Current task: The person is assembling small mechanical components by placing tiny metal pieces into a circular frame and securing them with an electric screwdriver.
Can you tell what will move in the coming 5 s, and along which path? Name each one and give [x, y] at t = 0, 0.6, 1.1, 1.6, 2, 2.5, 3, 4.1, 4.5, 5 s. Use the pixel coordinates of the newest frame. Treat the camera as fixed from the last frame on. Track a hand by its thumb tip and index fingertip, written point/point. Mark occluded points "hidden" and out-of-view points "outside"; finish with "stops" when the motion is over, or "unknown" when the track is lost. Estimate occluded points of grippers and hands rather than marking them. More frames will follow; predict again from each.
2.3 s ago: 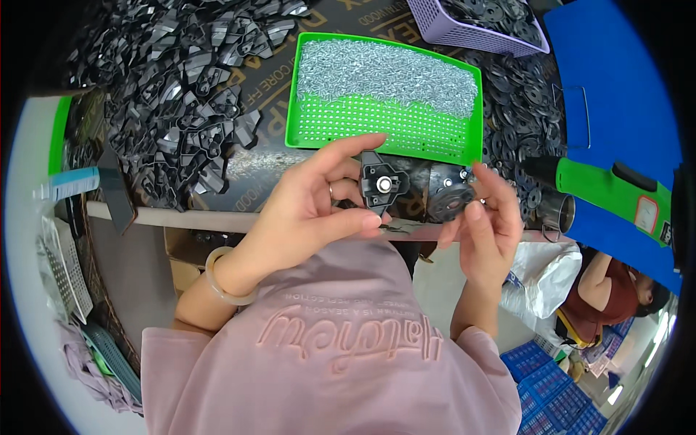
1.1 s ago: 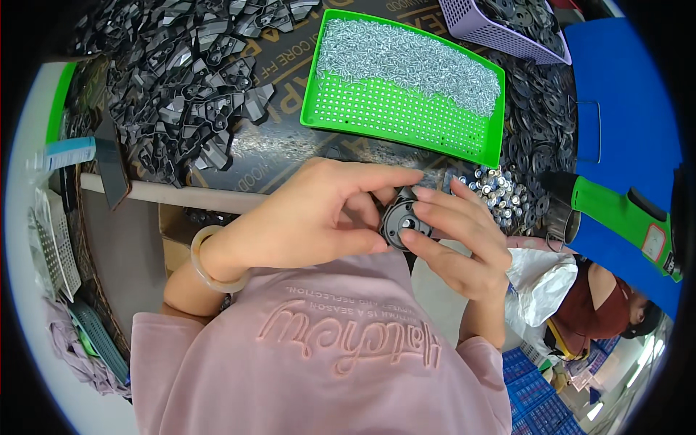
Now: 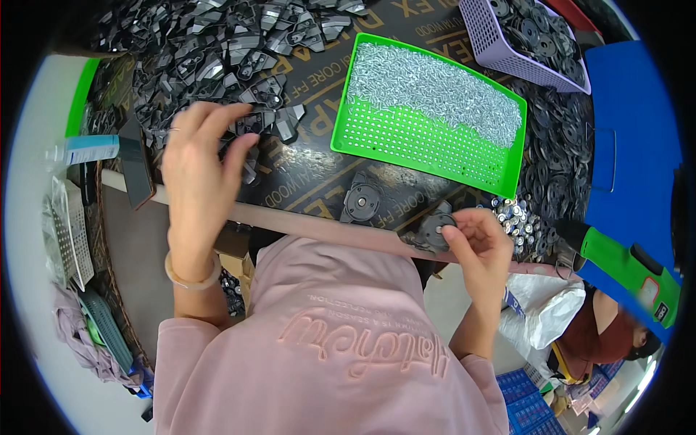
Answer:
black plastic bracket: [442, 215] [393, 182] stops
black round disc: [437, 231] [393, 197] stops
black plastic bracket: hidden [233, 138] [361, 176] [426, 215] [435, 227] [448, 230] [444, 228] [434, 228] [436, 217] [438, 222]
black round disc: hidden hidden hidden hidden hidden hidden hidden [488, 230] [445, 236] [443, 240]
small silver metal pin: hidden hidden hidden [472, 224] [434, 233] [442, 232] [437, 229] [429, 229] hidden hidden
left hand: [254, 140]/[250, 115] [242, 132]/[230, 108] [355, 193]/[361, 134] [402, 241]/[431, 183] [420, 259]/[447, 193] [431, 261]/[454, 196] [425, 261]/[448, 189] [417, 266]/[430, 186] [428, 269]/[442, 192] [426, 267]/[445, 203]
right hand: [442, 229]/[452, 216] [397, 205]/[412, 190] [478, 216]/[485, 211] [471, 230]/[478, 229] [440, 235]/[450, 232] [492, 243]/[499, 241] [545, 215]/[549, 213] [477, 252]/[499, 240] [404, 264]/[452, 212] [407, 264]/[457, 209]

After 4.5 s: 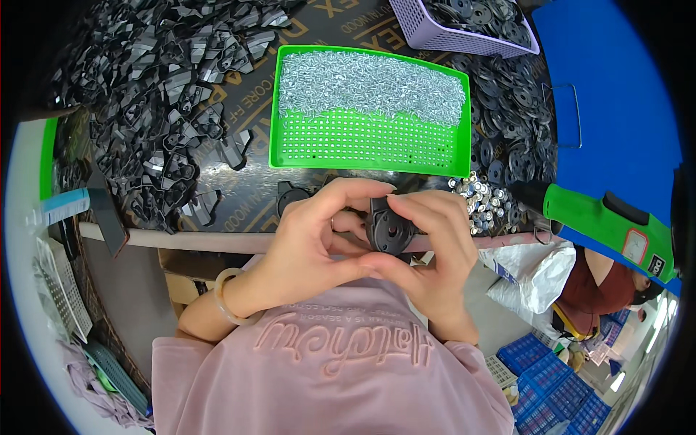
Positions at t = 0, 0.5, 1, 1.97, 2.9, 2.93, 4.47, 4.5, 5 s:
black plastic bracket: [378, 213] [381, 218] [391, 222] [388, 217] [394, 217] [392, 218] [347, 182] [347, 182] hidden
black round disc: [391, 231] [391, 235] [400, 237] [396, 236] [400, 235] [398, 237] [346, 201] [346, 201] hidden
black plastic bracket: hidden hidden hidden hidden hidden hidden [267, 181] [282, 184] [358, 207]
left hand: [385, 264]/[385, 186] [384, 262]/[391, 196] [366, 250]/[397, 201] [374, 203]/[396, 190] [384, 236]/[403, 196] [383, 237]/[402, 195] [263, 197]/[253, 131] [280, 206]/[274, 135] [354, 236]/[368, 173]
right hand: [360, 263]/[395, 205] [365, 263]/[401, 201] [373, 261]/[410, 204] [388, 256]/[405, 212] [393, 259]/[408, 217] [393, 259]/[408, 217] [459, 201]/[467, 195] [459, 201]/[468, 194] [461, 213]/[472, 208]

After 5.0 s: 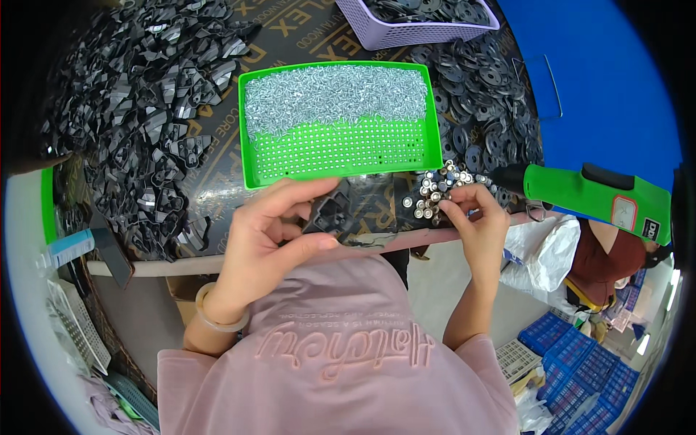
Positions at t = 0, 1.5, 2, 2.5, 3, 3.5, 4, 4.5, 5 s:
black plastic bracket: [331, 214] [379, 226] [368, 214] [366, 219] [359, 236] [356, 223] [350, 225] [385, 199] [344, 197]
black round disc: hidden hidden [493, 153] [489, 229] [387, 247] [366, 237] [357, 241] [387, 213] [346, 212]
small silver metal pin: [445, 199] [378, 227] [366, 216] [363, 221] [370, 231] hidden hidden hidden hidden
left hand: [332, 242]/[335, 180] [368, 239]/[375, 193] [355, 232]/[358, 176] [354, 243]/[356, 179] [359, 262]/[366, 189] [366, 263]/[372, 193] [368, 255]/[371, 197] [209, 235]/[192, 219] [190, 230]/[179, 220]
right hand: [445, 204]/[456, 197] [471, 188]/[482, 176] [478, 176]/[496, 146] [515, 227]/[480, 211] [407, 237]/[398, 212] [391, 218]/[399, 214] [382, 221]/[391, 211] [406, 203]/[409, 198] [368, 205]/[374, 190]

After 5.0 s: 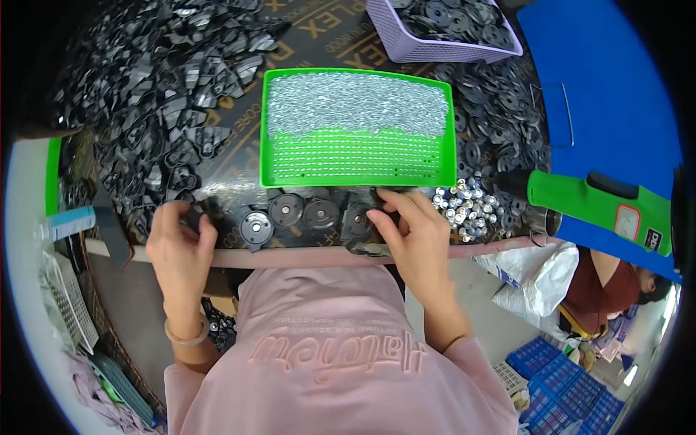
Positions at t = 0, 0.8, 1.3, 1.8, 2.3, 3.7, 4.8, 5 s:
black plastic bracket: [194, 217] [323, 216] [370, 236] [380, 238] [375, 236] [372, 240] [378, 250] [379, 252]
black round disc: hidden hidden hidden hidden [476, 152] [384, 249] [379, 266] [380, 268]
left hand: [198, 220]/[187, 209] [323, 258]/[318, 165] [366, 270]/[370, 200] [374, 275]/[379, 202] [369, 276]/[369, 201] [374, 282]/[382, 213] [371, 272]/[376, 232] [370, 274]/[368, 224]
right hand: [378, 215]/[386, 201] [436, 212]/[444, 208] [384, 245]/[392, 237] [395, 243]/[407, 238] [467, 159]/[480, 140] [387, 274]/[386, 233] [388, 272]/[396, 246] [392, 265]/[397, 250]

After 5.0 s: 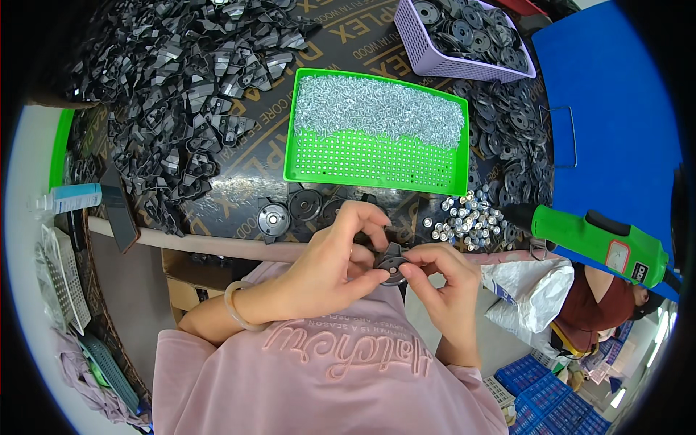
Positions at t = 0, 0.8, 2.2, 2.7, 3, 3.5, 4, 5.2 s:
black plastic bracket: [393, 253] [403, 203] stops
black round disc: [393, 269] [402, 216] stops
black plastic bracket: hidden [196, 174] [371, 238] [382, 241] [378, 234] [383, 219] [402, 230] [402, 236]
black round disc: hidden hidden hidden hidden hidden [510, 156] [421, 252] [410, 243]
small silver metal pin: hidden hidden [377, 239] [385, 242] [381, 237] [385, 220] [405, 234] hidden
left hand: [382, 274]/[385, 225] [213, 172]/[180, 163] [383, 263]/[382, 215] [383, 267]/[405, 211] [374, 265]/[390, 200] [375, 257]/[387, 179] [384, 264]/[406, 188] [390, 269]/[412, 200]
right hand: [403, 267]/[409, 253] [416, 212]/[421, 206] [383, 242]/[393, 237] [392, 246]/[404, 246] [493, 203]/[499, 196] [519, 161]/[522, 153] [434, 245]/[444, 235] [416, 233]/[417, 222]

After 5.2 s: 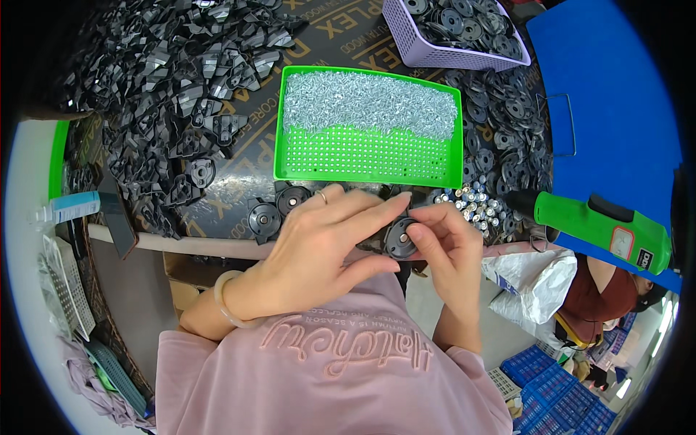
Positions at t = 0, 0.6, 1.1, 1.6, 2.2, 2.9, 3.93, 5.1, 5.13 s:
black plastic bracket: [396, 231] [415, 239] [415, 250] [416, 245] [371, 237] [350, 233] [360, 235] [384, 225] [384, 224]
black round disc: [403, 237] [421, 239] [419, 249] [420, 244] [374, 251] [358, 247] [362, 241] [384, 227] [384, 226]
green electric screwdriver: [596, 227] [596, 227] [596, 227] [596, 227] [596, 227] [596, 227] [596, 227] [563, 197] [563, 197]
left hand: [383, 264]/[404, 194] outside/[359, 415] unknown
right hand: [411, 227]/[411, 215] [429, 230]/[432, 218] [427, 238]/[430, 229] [429, 234]/[432, 225] [383, 248]/[412, 235] unknown

